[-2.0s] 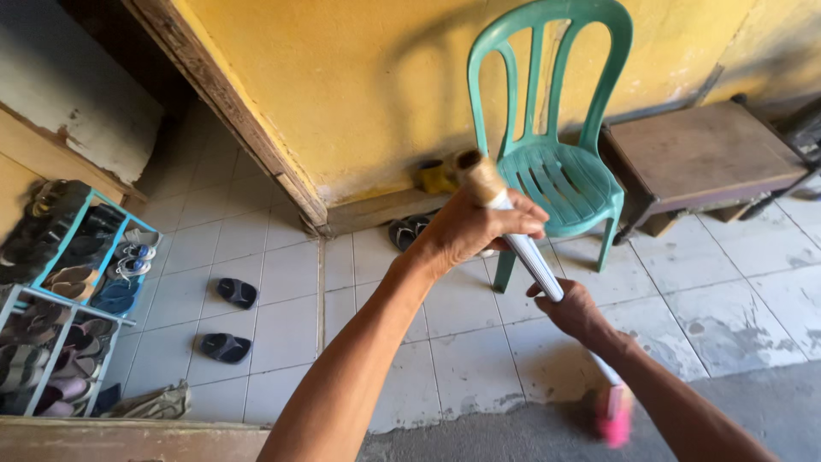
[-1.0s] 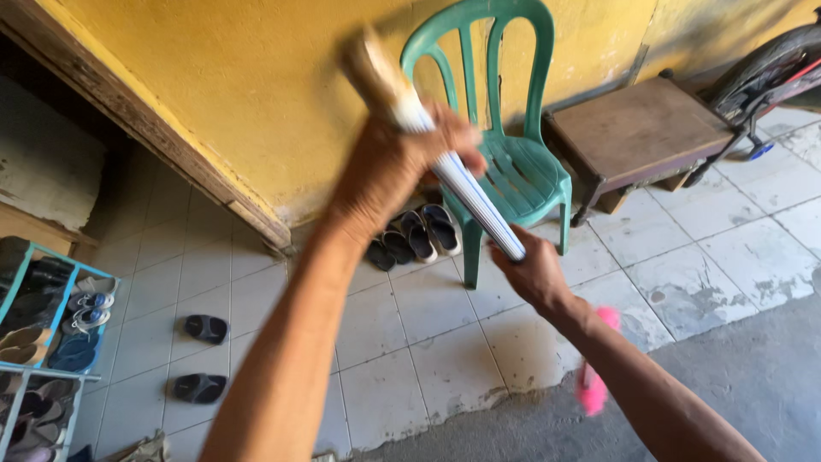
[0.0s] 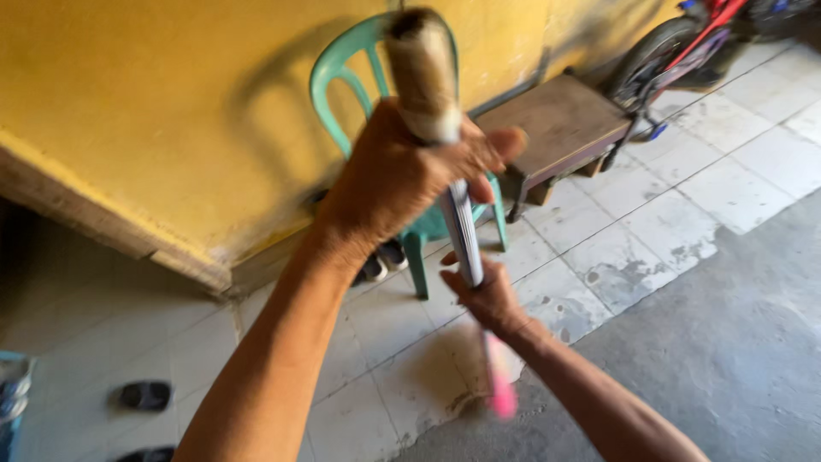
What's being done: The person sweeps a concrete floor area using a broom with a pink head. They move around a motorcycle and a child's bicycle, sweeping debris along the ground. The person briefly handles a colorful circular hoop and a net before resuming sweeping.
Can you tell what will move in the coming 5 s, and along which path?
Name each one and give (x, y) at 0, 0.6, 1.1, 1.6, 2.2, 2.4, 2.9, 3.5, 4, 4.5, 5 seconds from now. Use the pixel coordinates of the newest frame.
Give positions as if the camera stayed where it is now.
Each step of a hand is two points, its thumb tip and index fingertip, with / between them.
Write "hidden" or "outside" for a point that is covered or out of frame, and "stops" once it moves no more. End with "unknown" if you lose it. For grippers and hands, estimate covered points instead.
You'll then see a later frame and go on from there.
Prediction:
pink-headed broom: (471, 263) (654, 226) outside outside outside outside outside outside outside outside hidden
left hand: (501, 155)/(484, 175) (728, 140)/(719, 144) outside outside outside outside unknown
right hand: (448, 279)/(450, 269) (634, 234)/(641, 229) outside (682, 459)/(700, 459) outside outside outside outside outside outside outside

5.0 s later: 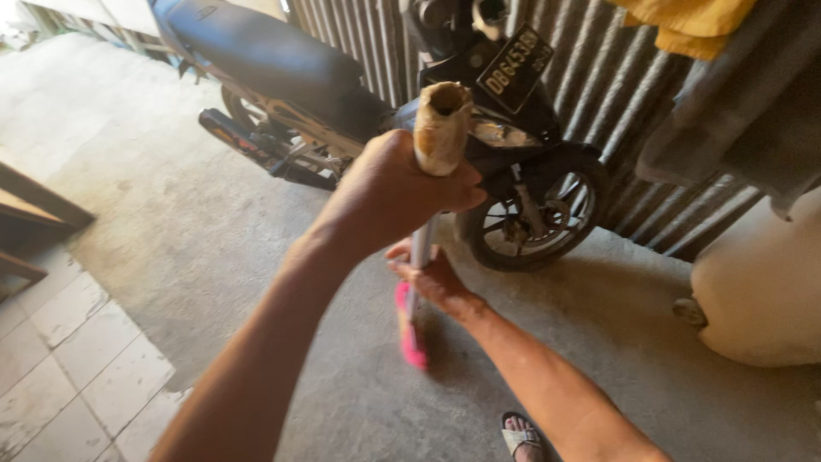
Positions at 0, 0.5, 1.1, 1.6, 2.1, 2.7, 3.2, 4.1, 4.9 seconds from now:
pink-headed broom: (421, 250) (562, 191) (513, 158) (416, 154) (294, 169) (263, 221) (165, 179) (46, 179) (105, 250)
left hand: (479, 192)/(476, 178) (557, 113)/(553, 113) (553, 62)/(544, 67) (413, 20)/(403, 26) (302, 97)/(297, 92) (204, 204)/(211, 205) (40, 93)/(45, 97) outside (12, 183)/(23, 200)
right hand: (390, 261)/(389, 255) (544, 216)/(539, 204) (489, 203)/(483, 199) (402, 200)/(396, 190) (286, 201)/(283, 198) (292, 227)/(282, 230) (197, 204)/(195, 200) (99, 231)/(83, 235) (153, 285)/(149, 293)

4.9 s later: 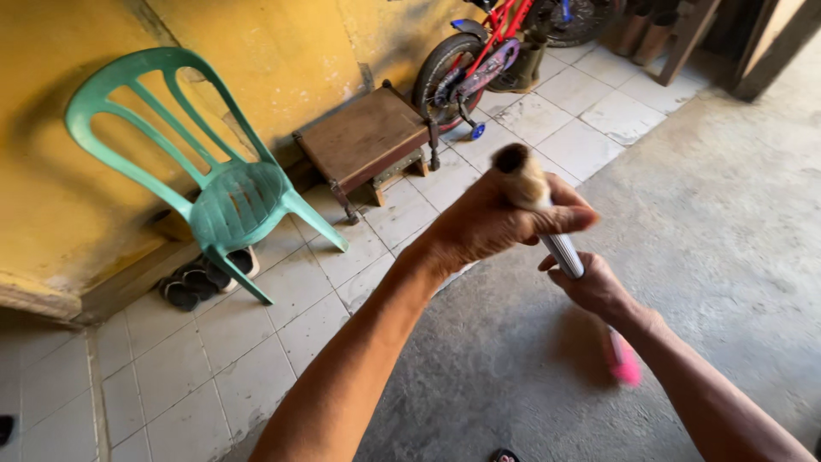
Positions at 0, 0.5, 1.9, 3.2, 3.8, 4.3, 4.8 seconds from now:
pink-headed broom: (564, 257) (414, 203) (523, 71) (639, 52) outside outside outside
left hand: (604, 216)/(595, 212) (526, 109)/(513, 118) outside/(574, 5) outside outside outside outside
right hand: (548, 274)/(538, 269) (381, 234)/(375, 229) (497, 119)/(497, 116) (619, 98)/(618, 92) (596, 27)/(594, 25) (532, 10)/(534, 12) outside

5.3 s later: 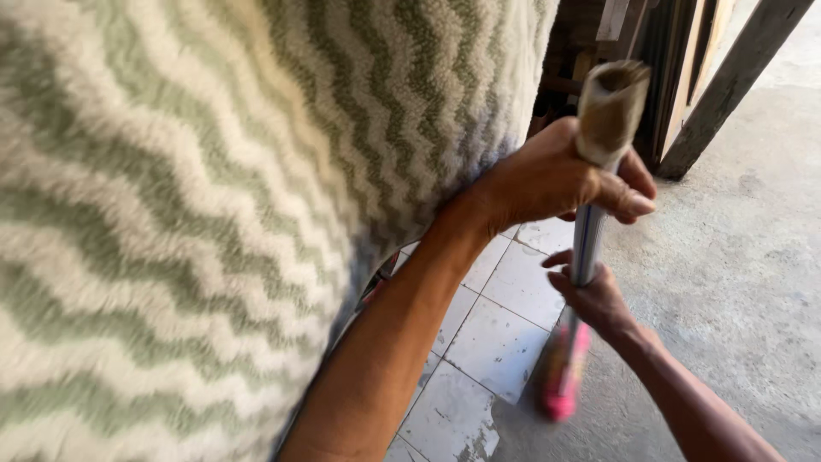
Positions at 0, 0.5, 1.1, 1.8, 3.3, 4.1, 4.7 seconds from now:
pink-headed broom: (584, 263) (565, 153) (665, 110) (739, 99) outside outside outside
left hand: (643, 204)/(643, 199) (688, 81)/(693, 71) (722, 3)/(716, 5) outside outside outside outside
right hand: (552, 279)/(548, 271) (513, 187)/(513, 181) (628, 155)/(623, 148) (683, 153)/(676, 146) outside outside outside

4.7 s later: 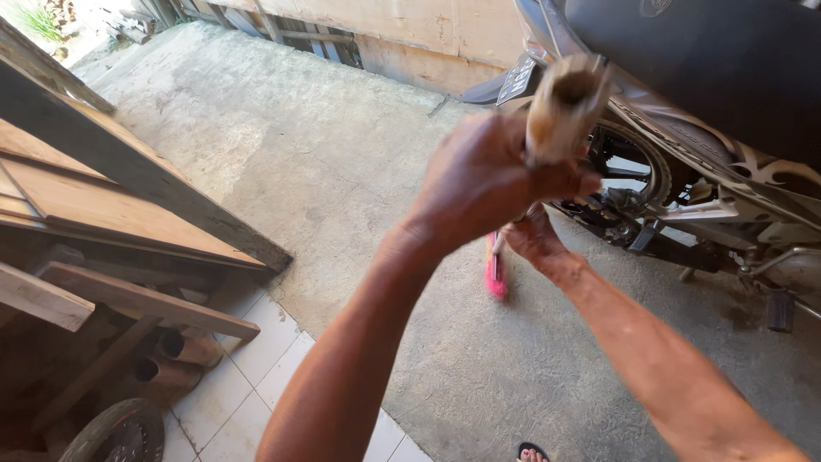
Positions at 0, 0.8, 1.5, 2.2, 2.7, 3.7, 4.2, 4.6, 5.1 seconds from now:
pink-headed broom: (513, 216) (450, 250) (441, 346) (410, 213) (475, 228) (516, 186) (444, 128) (409, 143) (240, 130)
left hand: (579, 193)/(550, 178) (514, 220)/(474, 212) (424, 263)/(434, 255) (315, 83)/(327, 77) (502, 146)/(488, 151) (571, 106)/(559, 107) (410, 2)/(415, 10) (384, 73)/(389, 77) outside
right hand: (489, 212)/(489, 183) (431, 238)/(424, 228) (443, 358)/(438, 346) (416, 231)/(410, 220) (463, 246)/(454, 241) (492, 212)/(482, 205) (443, 160)/(437, 151) (418, 171)/(413, 168) (263, 187)/(253, 186)

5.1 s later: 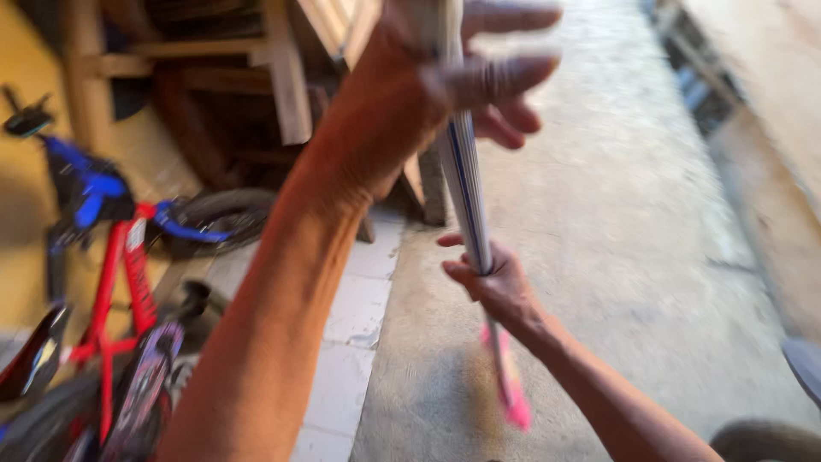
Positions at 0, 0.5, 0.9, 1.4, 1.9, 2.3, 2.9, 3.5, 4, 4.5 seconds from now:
pink-headed broom: (477, 249) (429, 312) (382, 292) (392, 294) (483, 237) (485, 208) (512, 125) (572, 248) (642, 118) (693, 186)
left hand: (543, 71)/(548, 26) (508, 234)/(503, 227) (334, 248)/(346, 228) (450, 224)/(446, 212) (522, 192)/(520, 182) (523, 151)/(522, 146) (568, 32)/(573, 36) (615, 157)/(631, 158) (712, 61)/(736, 52) (763, 88)/(777, 89)
right hand: (449, 269)/(446, 250) (401, 346)/(389, 329) (388, 302)/(374, 288) (373, 322)/(363, 315) (460, 255)/(455, 251) (462, 230)/(458, 227) (494, 151)/(495, 147) (560, 272)/(567, 261) (625, 127)/(633, 123) (671, 218)/(674, 210)

